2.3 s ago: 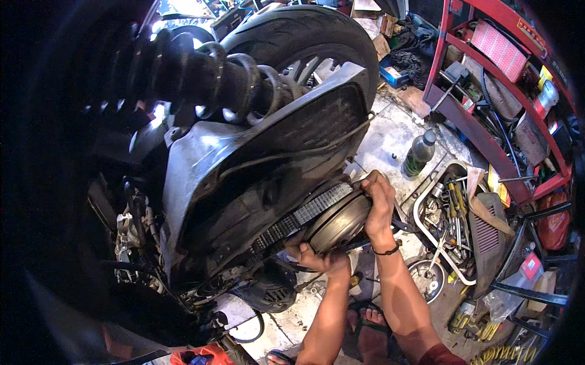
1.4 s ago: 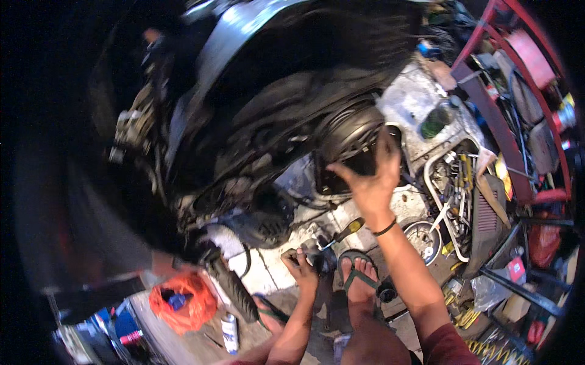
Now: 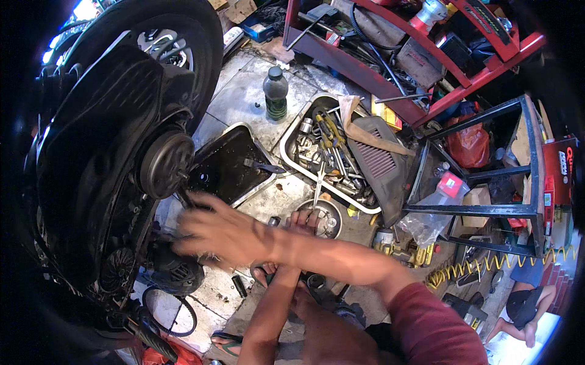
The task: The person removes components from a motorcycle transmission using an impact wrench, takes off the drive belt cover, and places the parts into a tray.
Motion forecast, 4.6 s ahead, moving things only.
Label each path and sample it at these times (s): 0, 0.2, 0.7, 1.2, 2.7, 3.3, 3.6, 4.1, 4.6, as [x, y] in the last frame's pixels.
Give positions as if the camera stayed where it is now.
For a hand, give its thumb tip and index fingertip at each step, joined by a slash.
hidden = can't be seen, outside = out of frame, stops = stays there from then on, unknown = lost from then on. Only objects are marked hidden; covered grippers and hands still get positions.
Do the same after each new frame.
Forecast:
flat metal washer: hidden [327, 227] [331, 226] [203, 175] [189, 172] hidden hidden hidden hidden
silver nut: hidden [312, 221] [274, 228] [211, 228] [199, 200] [201, 175] [202, 167] stops
left hand: [317, 225]/[317, 211] [317, 224]/[314, 211] [277, 236]/[268, 227] [197, 235]/[215, 222] [201, 203]/[188, 196] [187, 180]/[202, 172] [191, 172]/[204, 163] [187, 179]/[196, 165] [189, 177]/[201, 168]
right hand: [208, 260]/[182, 250] [325, 233]/[328, 222] [334, 230]/[335, 220] [212, 178]/[211, 165] [193, 168]/[196, 161] [202, 141]/[204, 146] [185, 139]/[187, 162] [165, 179]/[177, 136] [212, 116]/[207, 130]

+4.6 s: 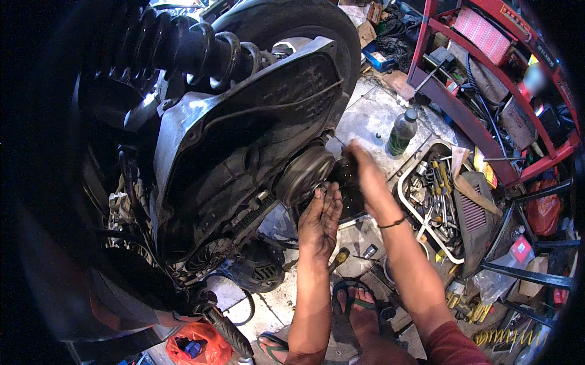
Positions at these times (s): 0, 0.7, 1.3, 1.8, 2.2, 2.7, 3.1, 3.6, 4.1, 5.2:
round metal clutch pulley assembly: [305, 175] [302, 176] [292, 179] [297, 182] [306, 178] stops
silver nut: [324, 186] hidden hidden [311, 184] [313, 185] stops
yellow cordless impact wrench: [466, 301] [466, 301] [466, 301] [466, 301] [466, 301] [466, 301] [463, 300] [452, 302] [408, 319] [365, 318]
long black socket: [317, 299] [317, 299] [317, 299] [317, 299] [317, 299] [317, 299] [310, 295] [301, 304] [349, 286] [312, 294]
left hand: [315, 193]/[326, 187] [313, 188]/[322, 183] [315, 196]/[318, 188] [314, 191]/[314, 183] [316, 184]/[322, 180] [304, 197]/[308, 192] [319, 297]/[307, 290] [296, 289]/[302, 296] [330, 269]/[339, 269] [287, 267]/[306, 273]
right hand: [354, 144]/[341, 153] [325, 167]/[320, 151] [313, 166]/[307, 158] [321, 163]/[314, 164] [313, 177]/[318, 163] [334, 200]/[356, 168] [452, 319]/[466, 301] [452, 320]/[460, 308] [404, 339]/[404, 320] [350, 329]/[347, 305]

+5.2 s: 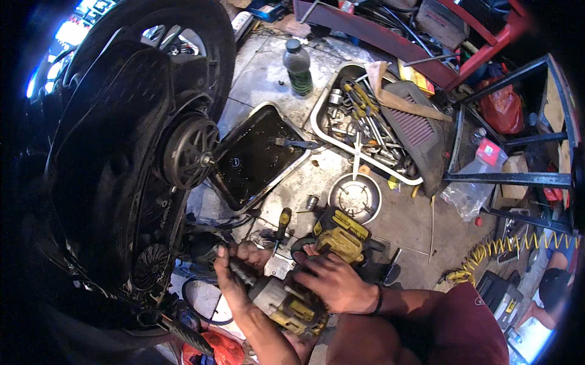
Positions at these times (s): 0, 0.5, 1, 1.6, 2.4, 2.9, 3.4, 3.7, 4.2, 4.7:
yellow cordless impact wrench: [306, 283] [281, 228] [275, 193] [293, 194] [291, 195] [286, 195] [278, 195] [277, 191] [301, 236] [390, 278]
long black socket: [241, 272] [229, 175] [225, 163] [241, 159] [243, 164] [240, 165] [218, 172] [216, 166] [233, 187] [296, 226]
left hand: [210, 251]/[232, 251] [232, 166]/[245, 180] [230, 156]/[240, 157] [169, 178]/[198, 147] [179, 193]/[204, 139] [176, 191]/[203, 133] [176, 180]/[196, 131] [172, 188]/[210, 120] [203, 177]/[238, 168] [307, 223]/[290, 216]
right hand: [312, 294]/[294, 270] [291, 250]/[289, 224] [293, 227]/[286, 222] [293, 217]/[288, 220] [292, 222]/[287, 209] [294, 217]/[285, 202] [275, 226]/[268, 211] [272, 218]/[260, 201] [295, 262]/[287, 227] [393, 295]/[389, 275]

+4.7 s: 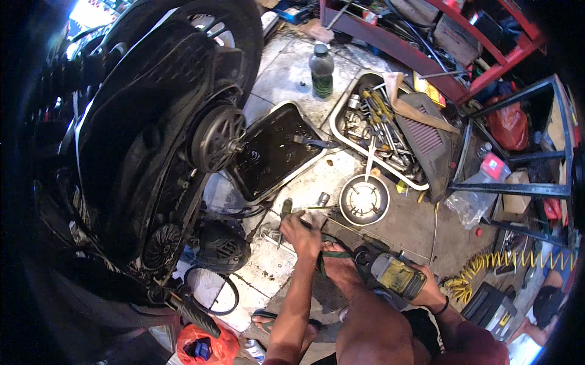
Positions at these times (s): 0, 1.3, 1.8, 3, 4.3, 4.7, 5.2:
yellow cordless impact wrench: [393, 274] [226, 284] [217, 265] [214, 258] [218, 255] [215, 256] [237, 281]
short steel socket: [323, 199] [203, 255] [190, 239] [189, 244] [175, 248] [169, 245] [194, 262]
left hand: [314, 220]/[298, 212] [196, 278]/[203, 262] [193, 264]/[205, 250] [185, 257]/[195, 250] [192, 264]/[198, 260] [188, 257]/[192, 255] [200, 259]/[203, 259]
right hand: [394, 292]/[391, 273] [246, 291]/[225, 264] [231, 264]/[213, 249] [227, 254]/[211, 246] [217, 260]/[209, 250] [219, 265]/[201, 244] [250, 288]/[234, 262]

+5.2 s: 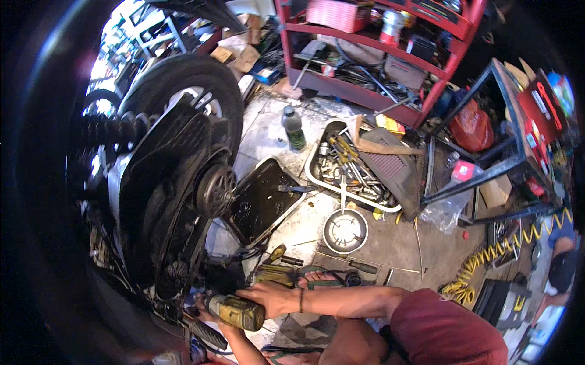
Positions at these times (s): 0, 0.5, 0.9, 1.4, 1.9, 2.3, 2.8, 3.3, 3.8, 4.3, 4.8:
yellow cordless impact wrench: [242, 306] [313, 290] [342, 311] [342, 306] [314, 311] [401, 252] [412, 244] stops
short steel socket: [201, 300] hidden hidden hidden [335, 305] [295, 310] [286, 300] hidden hidden hidden hidden
slim metal extension bar: [386, 281] [386, 281] [386, 281] [386, 281] [386, 281] [386, 281] [386, 281] [391, 284] [338, 170] hidden hidden
left hand: [207, 293]/[210, 293] [343, 284]/[331, 271] [356, 289]/[349, 278] [347, 295]/[342, 279] [335, 304]/[331, 297] [305, 318]/[303, 317] [293, 297]/[292, 301] [288, 275]/[276, 287] [284, 282]/[279, 290] stops
right hand: [254, 314]/[239, 292] [362, 304]/[356, 286] [397, 312]/[392, 299] [401, 296]/[395, 284] [384, 316]/[374, 305] [424, 252]/[423, 239] [416, 247]/[422, 240] [389, 287]/[394, 283] [335, 179]/[337, 178] [322, 165]/[331, 162] [354, 160]/[356, 173]

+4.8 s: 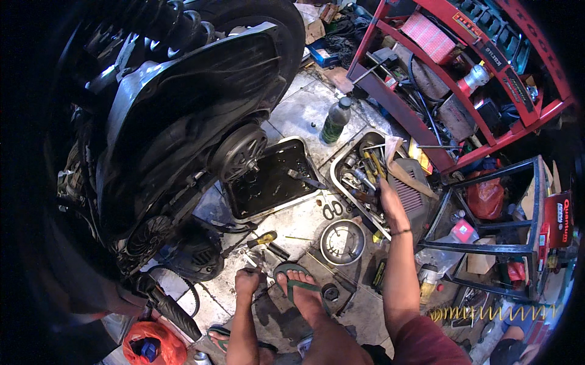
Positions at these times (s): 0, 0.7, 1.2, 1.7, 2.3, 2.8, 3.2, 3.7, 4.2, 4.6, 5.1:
yellow and black screwdriver: [261, 240] [261, 240] [253, 242] [279, 238] [384, 214] [404, 223] [342, 294] [376, 296] hidden hidden hidden
silver open-ended spanner: [254, 265] [250, 267] [246, 270] [247, 280] [346, 220] [359, 199] [355, 185] hidden hidden hidden hidden
left hand: [256, 270]/[247, 276] [258, 269]/[250, 276] [255, 274]/[251, 275] [242, 275]/[249, 284] [346, 218]/[342, 223] [360, 193]/[353, 193] [323, 263]/[333, 273] [345, 253]/[341, 250] [204, 280]/[204, 279] [193, 265]/[190, 266] [207, 252]/[191, 248]
right hand: [377, 179]/[372, 192] [354, 216]/[357, 212] [273, 254]/[263, 235] [287, 259]/[293, 238] [382, 223]/[391, 211] [389, 230]/[398, 227] [337, 304]/[344, 292] [372, 292]/[376, 287] [360, 286]/[371, 281] [353, 289]/[363, 285] [229, 257]/[233, 247]

